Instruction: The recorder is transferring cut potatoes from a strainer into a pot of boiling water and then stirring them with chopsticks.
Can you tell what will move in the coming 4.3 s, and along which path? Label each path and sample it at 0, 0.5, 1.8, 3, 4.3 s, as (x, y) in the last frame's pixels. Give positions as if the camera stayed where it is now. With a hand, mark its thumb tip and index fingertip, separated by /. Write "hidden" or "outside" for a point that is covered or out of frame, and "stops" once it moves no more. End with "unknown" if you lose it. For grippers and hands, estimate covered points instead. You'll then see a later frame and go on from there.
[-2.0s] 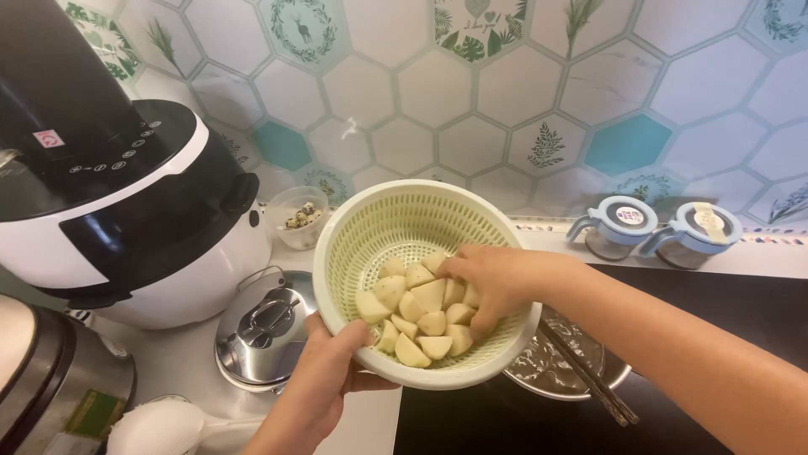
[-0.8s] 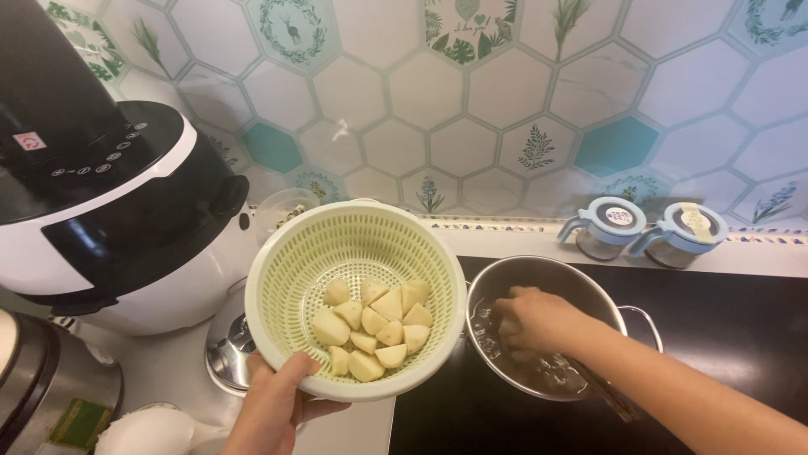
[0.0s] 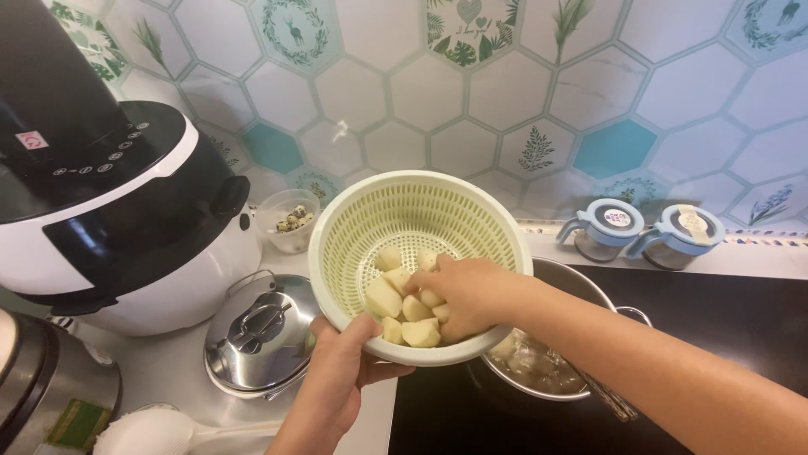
light green plastic strainer: (420, 268) (391, 271) (429, 270) (426, 277) (415, 278)
cut potato pieces: (410, 301) (404, 297) (400, 310) (437, 305) (407, 317)
left hand: (371, 325)/(359, 317) (348, 330)/(332, 318) (378, 328)/(365, 317) (373, 330)/(358, 317) (364, 333)/(348, 324)
right hand: (443, 335)/(413, 293) (486, 246)/(474, 209) (423, 339)/(409, 310) (450, 278)/(431, 273) (452, 349)/(437, 330)

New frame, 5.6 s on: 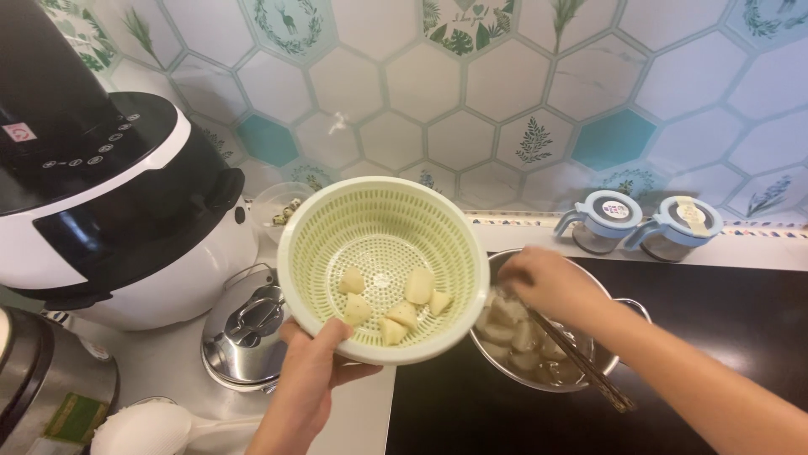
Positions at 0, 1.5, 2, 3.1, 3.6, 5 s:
light green plastic strainer: (383, 270) (422, 260) (393, 265) (431, 243) (388, 250) (326, 293)
pair of dark wooden chopsticks: (579, 358) (579, 358) (579, 358) (579, 358) (579, 358) (589, 319)
left hand: (342, 327)/(321, 315) (375, 315)/(359, 303) (351, 321)/(332, 306) (388, 297)/(377, 289) (358, 308)/(340, 300) (297, 372)/(301, 350)
right hand: (513, 284)/(506, 284) (446, 254)/(444, 244) (506, 307)/(504, 286) (453, 339)/(470, 310) (520, 309)/(516, 302) (595, 315)/(577, 307)

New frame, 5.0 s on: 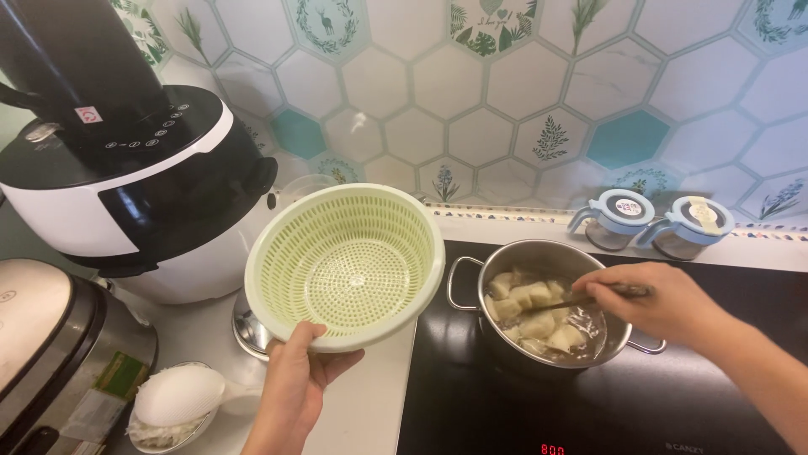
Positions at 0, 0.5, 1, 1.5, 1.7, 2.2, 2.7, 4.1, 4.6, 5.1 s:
light green plastic strainer: (345, 267) (378, 269) (382, 282) (174, 389) outside outside outside hidden hidden hidden
pair of dark wooden chopsticks: (587, 298) (577, 315) (564, 347) hidden hidden hidden hidden (589, 301) (638, 255) (617, 256)
left hand: (316, 332)/(320, 316) (346, 328)/(342, 317) (331, 353)/(323, 333) outside outside unknown
right hand: (595, 296)/(578, 290) (579, 320)/(570, 316) (524, 267)/(530, 267) (267, 284)/(257, 284) (210, 346)/(210, 339) (136, 435)/(133, 424) outside (597, 292)/(588, 300) (640, 232)/(629, 251) (624, 234)/(610, 252)

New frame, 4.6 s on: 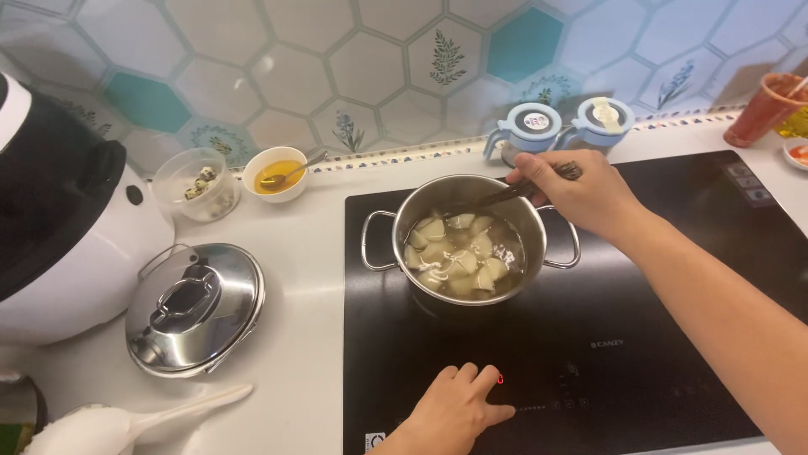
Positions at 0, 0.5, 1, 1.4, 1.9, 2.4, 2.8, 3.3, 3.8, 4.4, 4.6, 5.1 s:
pair of dark wooden chopsticks: (520, 190) (503, 195) (492, 207) (482, 221) (501, 214) (496, 238) (511, 211) (487, 237) (516, 201) (490, 243) (508, 224) (496, 232)
left hand: (483, 417)/(512, 410) (351, 340)/(341, 345) (340, 264)/(332, 250) (353, 230)/(361, 231) (355, 234)/(359, 234) (355, 236)/(360, 237) (362, 239)/(361, 241) (361, 237)/(364, 240) (359, 237)/(363, 243) (360, 239)/(357, 226) (362, 239)/(359, 223) (355, 239)/(353, 222)
right hand: (519, 164)/(514, 187) (506, 169)/(498, 192) (489, 190)/(496, 199) (481, 213)/(483, 219) (492, 195)/(502, 213) (492, 220)/(501, 236) (506, 204)/(513, 212) (499, 220)/(500, 228) (523, 195)/(524, 195) (495, 231)/(495, 235) (516, 216)/(515, 214) (500, 219)/(503, 225)

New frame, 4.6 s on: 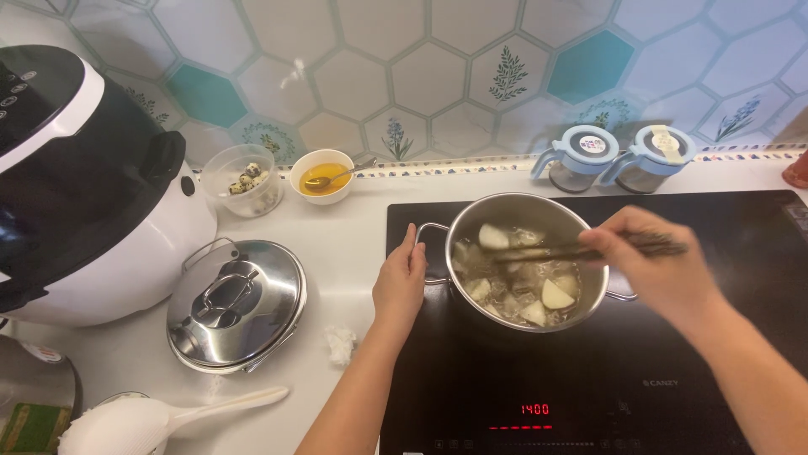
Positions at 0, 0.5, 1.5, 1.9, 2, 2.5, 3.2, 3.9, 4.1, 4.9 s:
pair of dark wooden chopsticks: (583, 250) (573, 257) (604, 262) (611, 264) (591, 287) (614, 242) (612, 256) (592, 242) (593, 247) (627, 226)
right hand: (592, 242)/(590, 240) (576, 244)/(578, 250) (598, 218)/(595, 250) (624, 231)/(637, 238) (594, 270)/(603, 270) (627, 222)/(634, 229) (620, 234)/(619, 237) (590, 231)/(599, 239) (601, 229)/(610, 240) (630, 210)/(637, 218)

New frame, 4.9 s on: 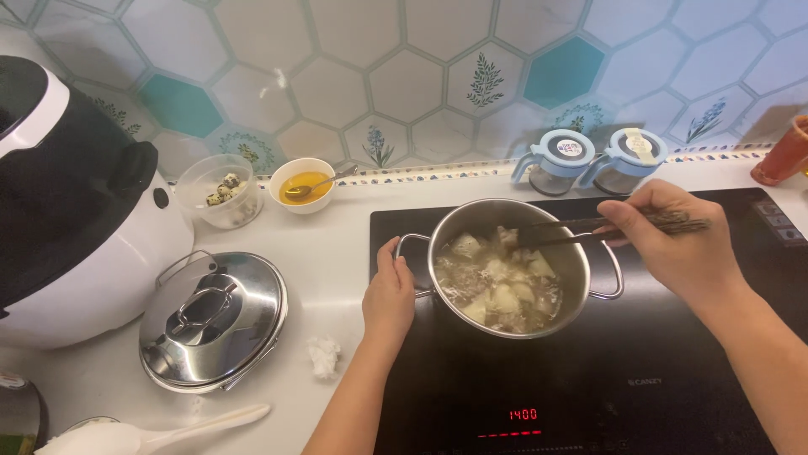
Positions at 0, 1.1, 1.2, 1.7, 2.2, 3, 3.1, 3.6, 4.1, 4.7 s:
pair of dark wooden chopsticks: (603, 230) (594, 253) (613, 238) (584, 274) (596, 263) (564, 255) (534, 272) (595, 247) (568, 261) (569, 259)
left hand: (399, 261)/(396, 242) (399, 262)/(395, 243) (399, 262)/(395, 242) (399, 263)/(395, 244) (401, 261)/(396, 247) (398, 258)/(403, 252) (400, 256)/(406, 252) (399, 259)/(407, 254) stops
right hand: (605, 214)/(613, 222) (598, 205)/(604, 232) (618, 192)/(625, 217) (580, 253)/(578, 261) (605, 224)/(607, 244) (581, 224)/(581, 241) (541, 253)/(541, 265) (600, 233)/(606, 239) (577, 252)/(579, 257) (578, 250)/(577, 253)

